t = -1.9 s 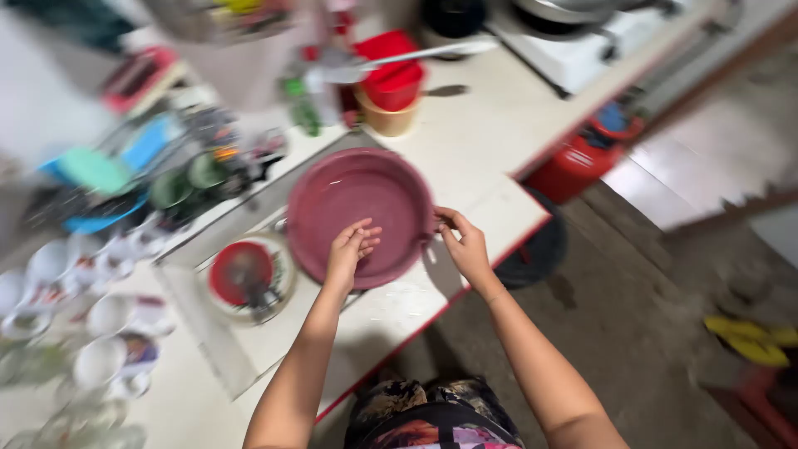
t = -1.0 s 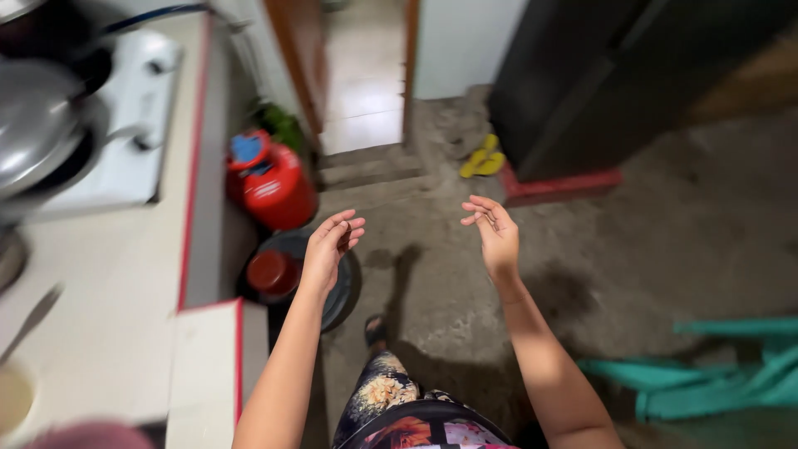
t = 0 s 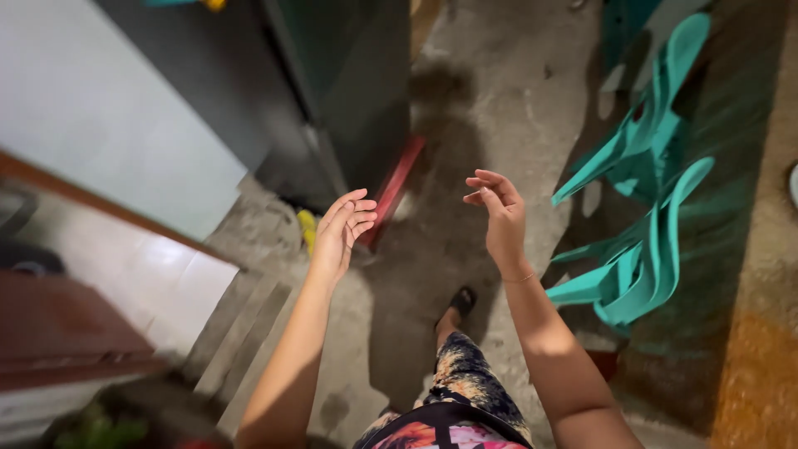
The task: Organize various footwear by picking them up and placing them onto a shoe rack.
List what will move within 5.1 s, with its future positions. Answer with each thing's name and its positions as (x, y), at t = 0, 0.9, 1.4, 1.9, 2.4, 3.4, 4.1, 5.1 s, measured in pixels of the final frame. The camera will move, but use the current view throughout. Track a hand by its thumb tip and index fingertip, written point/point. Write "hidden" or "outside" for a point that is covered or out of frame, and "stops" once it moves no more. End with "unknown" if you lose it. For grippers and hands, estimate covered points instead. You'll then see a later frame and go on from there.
left hand: (348, 202)/(363, 192) outside outside outside outside outside outside outside
right hand: (486, 187)/(478, 172) outside outside outside outside outside outside outside

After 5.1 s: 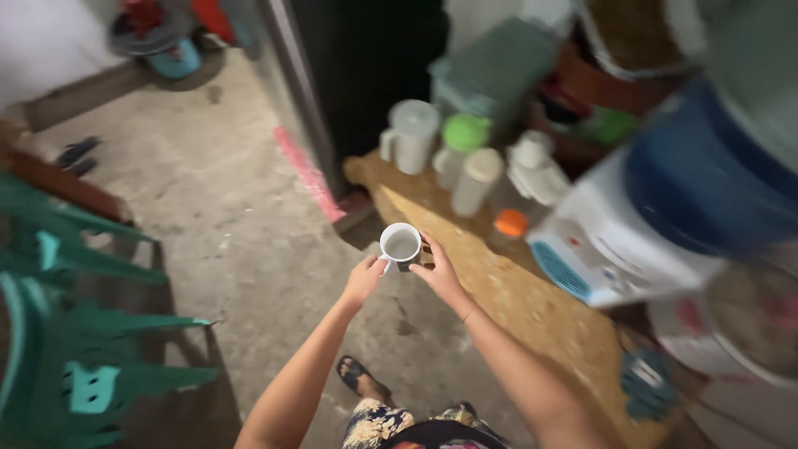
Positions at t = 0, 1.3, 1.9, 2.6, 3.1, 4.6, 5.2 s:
white mug with dark print: (400, 246) (73, 141) outside outside outside outside outside
left hand: (384, 259)/(381, 272) (73, 165)/(86, 170) outside outside outside outside outside
right hand: (409, 267)/(420, 230) (89, 150)/(72, 120) outside outside outside outside outside

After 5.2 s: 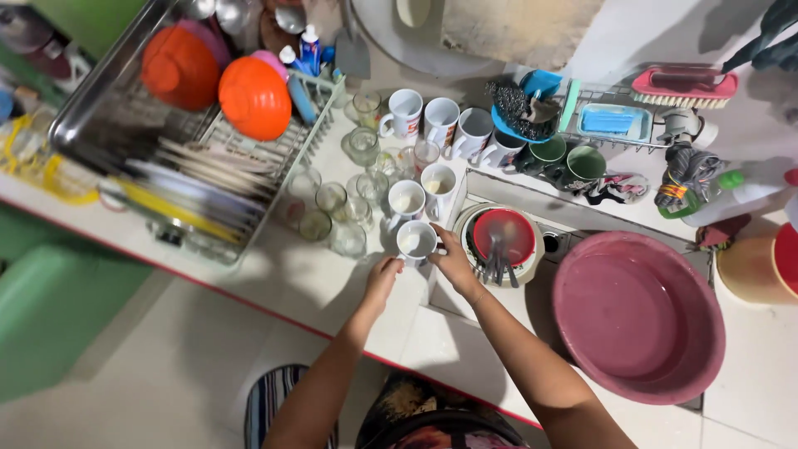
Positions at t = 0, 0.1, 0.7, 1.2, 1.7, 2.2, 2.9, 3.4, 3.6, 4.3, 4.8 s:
white mug with dark print: (416, 242) (414, 240) (396, 238) (387, 238) (387, 238) hidden hidden hidden hidden hidden hidden
left hand: (400, 263)/(401, 269) (399, 261)/(398, 269) (386, 261)/(385, 240) (426, 259)/(435, 244) (604, 363)/(617, 360) outside outside outside unknown
right hand: (429, 256)/(430, 223) (427, 255)/(429, 221) (404, 257)/(419, 229) (463, 264)/(474, 243) outside/(724, 448) outside outside unknown

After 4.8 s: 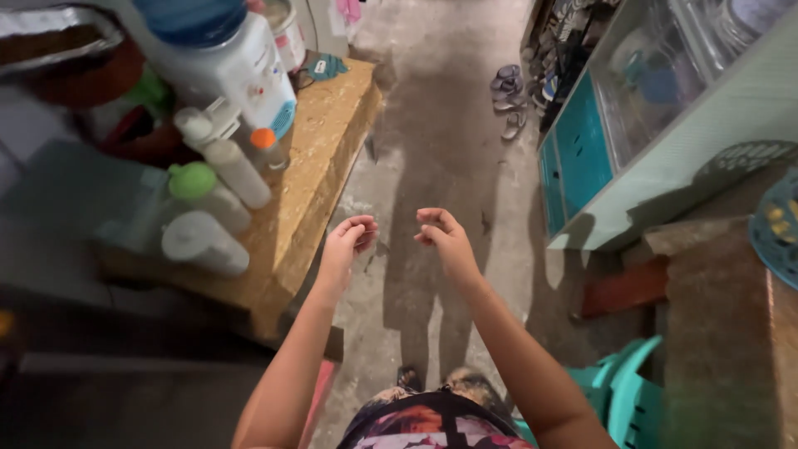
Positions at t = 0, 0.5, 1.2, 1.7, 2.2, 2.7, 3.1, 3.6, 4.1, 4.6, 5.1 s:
teal cloth: (324, 66) (324, 66) (324, 66) (324, 66) (328, 77) (322, 37) outside outside outside outside outside
left hand: (359, 226)/(369, 221) (375, 127)/(381, 122) (365, 66)/(369, 63) (336, 42)/(339, 41) (323, 55)/(322, 54) (323, 48)/(322, 48) outside outside outside outside outside
right hand: (426, 227)/(421, 215) (425, 104)/(419, 98) (401, 35)/(395, 36) (344, 29)/(339, 33) (338, 73)/(333, 78) (319, 31)/(318, 34) outside outside outside outside outside

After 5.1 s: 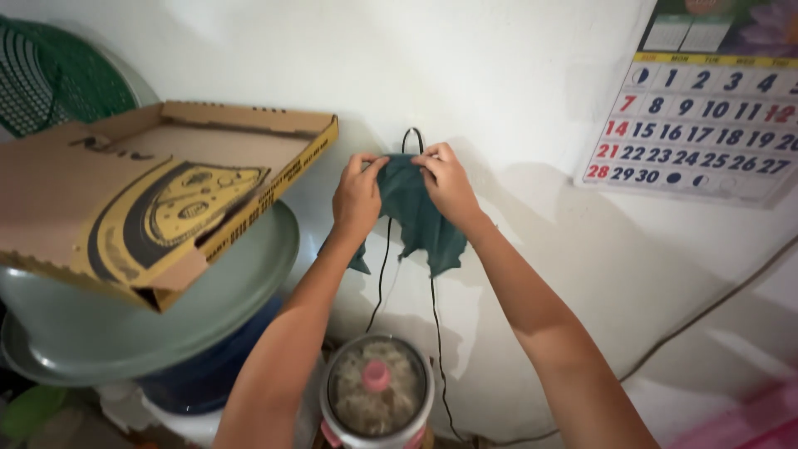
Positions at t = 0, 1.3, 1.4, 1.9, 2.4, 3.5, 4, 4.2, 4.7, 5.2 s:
clear pitcher with white lid: (14, 447) (14, 447) (14, 447) (14, 447) (14, 447) (14, 447) (14, 447) (14, 447) (14, 447) (28, 429)
left hand: (372, 179)/(387, 161) (384, 304)/(387, 283) (381, 321)/(387, 302) (370, 420)/(378, 402) outside unknown
right hand: (424, 170)/(413, 161) (421, 296)/(417, 283) (421, 314)/(417, 302) (406, 425)/(401, 412) outside outside outside outside outside/(12, 427) outside/(55, 438)

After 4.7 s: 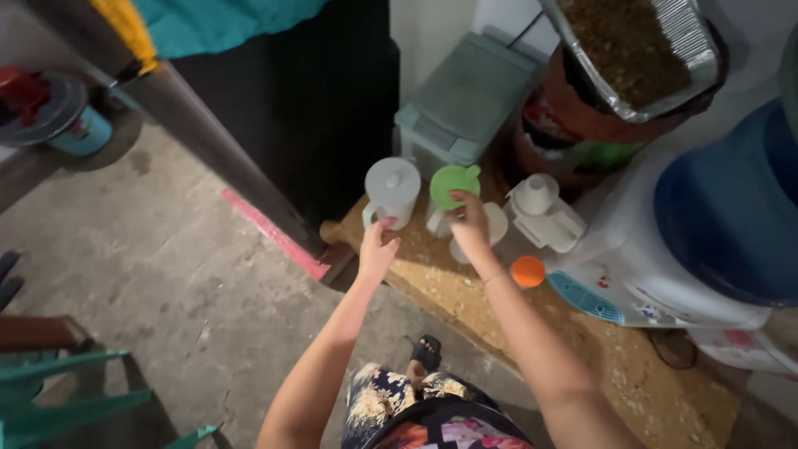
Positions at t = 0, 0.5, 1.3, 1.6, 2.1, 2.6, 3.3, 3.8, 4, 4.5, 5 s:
clear pitcher with white lid: (391, 192) (403, 183) (418, 145) stops
pitcher with green lid: (451, 195) (451, 195) (451, 195) (465, 177) (451, 194) (456, 189) (454, 174) (457, 166) stops
tall bottle with cream lid: (486, 228) (486, 228) (486, 228) (482, 213) (487, 171) (490, 158) (498, 149) stops
small jar with orange lid: (525, 273) (525, 273) (525, 273) (525, 273) (525, 273) (526, 263) (526, 248) (527, 240) stops
clear container with white spout lid: (545, 216) (545, 216) (545, 216) (545, 216) (545, 216) (545, 216) (545, 216) (543, 197) (540, 199) (537, 188) (536, 183)
left hand: (398, 240)/(393, 220) (387, 198)/(383, 181) (438, 190)/(441, 157) (459, 198)/(467, 153) (424, 197)/(452, 172) (451, 210)/(456, 167) (461, 198)/(450, 156) (529, 203)/(518, 166) (526, 207)/(509, 175) (526, 191)/(516, 180) (523, 190)/(511, 175)
right hand: (447, 212)/(453, 193) (410, 204)/(417, 199) (467, 189)/(470, 183) (468, 220)/(501, 182) (482, 191)/(491, 148) (481, 171)/(499, 128) (525, 238)/(538, 234) (535, 228)/(566, 196) (549, 231)/(556, 198) (550, 217)/(561, 185) (549, 213)/(558, 179)

